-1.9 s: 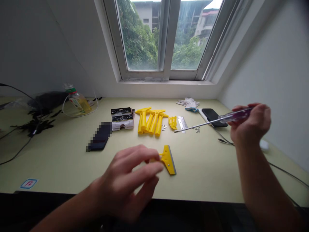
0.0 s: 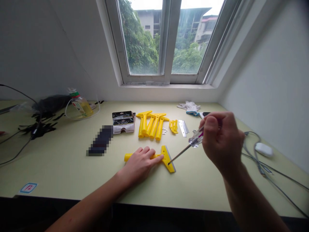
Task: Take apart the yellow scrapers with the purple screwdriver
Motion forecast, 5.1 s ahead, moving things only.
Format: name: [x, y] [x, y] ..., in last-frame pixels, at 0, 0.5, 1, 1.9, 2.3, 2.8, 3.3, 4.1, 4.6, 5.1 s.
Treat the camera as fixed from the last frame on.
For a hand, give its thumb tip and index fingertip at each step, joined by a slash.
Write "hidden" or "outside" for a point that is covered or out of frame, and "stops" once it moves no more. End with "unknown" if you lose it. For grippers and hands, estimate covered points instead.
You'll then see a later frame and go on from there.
purple-handled screwdriver: [195, 140] [192, 147] [181, 143] [183, 142] [185, 139] [181, 136] [183, 132] [180, 135] [180, 135] [182, 134]
yellow scraper clamp plate: [167, 159] [167, 159] [166, 160] [167, 160] [166, 159] [163, 153] stops
metal scraper blade: [171, 159] [171, 159] [170, 159] [171, 160] [170, 158] [167, 153] stops
left hand: [154, 162]/[163, 157] [153, 162]/[163, 157] [154, 162]/[163, 157] [154, 162]/[163, 157] [153, 160]/[162, 156] [151, 156]/[159, 151] stops
right hand: [207, 119]/[206, 120] [199, 137]/[202, 138] [190, 125]/[188, 120] [189, 125]/[178, 124] [190, 122]/[180, 118] [183, 120]/[182, 116] [185, 111]/[181, 109] [187, 124]/[182, 122] [188, 126]/[180, 117] [188, 119]/[184, 116]

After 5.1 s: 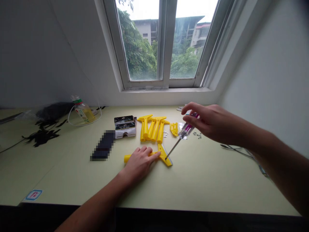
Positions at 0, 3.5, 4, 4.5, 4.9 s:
purple-handled screwdriver: [182, 135] hidden [186, 136] [197, 152] [202, 159]
yellow scraper handle: [149, 157] [147, 156] [147, 158] [143, 155] [141, 156]
left hand: [153, 159]/[161, 153] [142, 151]/[147, 142] [153, 159]/[163, 159] [147, 157]/[157, 156] [147, 158]/[157, 156]

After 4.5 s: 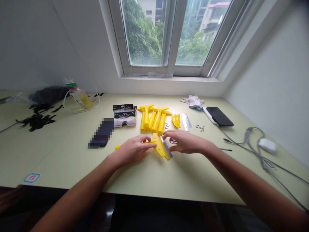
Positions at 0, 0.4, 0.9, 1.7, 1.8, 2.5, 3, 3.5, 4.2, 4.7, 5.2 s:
purple-handled screwdriver: [200, 145] [205, 153] [202, 142] [211, 128] [211, 129] [171, 139] [169, 136] [195, 135] [227, 134] [203, 147] [205, 152]
yellow scraper handle: [142, 146] [141, 146] [142, 146] [141, 146] [141, 146] [143, 141] [143, 140] [142, 142] [141, 142] stops
metal scraper blade: [168, 148] [174, 151] [174, 149] [186, 123] stops
left hand: [147, 147]/[158, 147] [147, 148]/[157, 147] [147, 148]/[157, 147] [145, 147]/[156, 146] [146, 147]/[157, 147] [150, 147]/[160, 143] [149, 146]/[160, 140] [150, 147]/[158, 143] [148, 147]/[157, 142] stops
right hand: [170, 150]/[164, 143] [178, 163]/[168, 149] [178, 161]/[165, 141] [190, 126]/[187, 115] [189, 126]/[186, 120] [167, 146]/[164, 142] [163, 145]/[159, 143] unknown

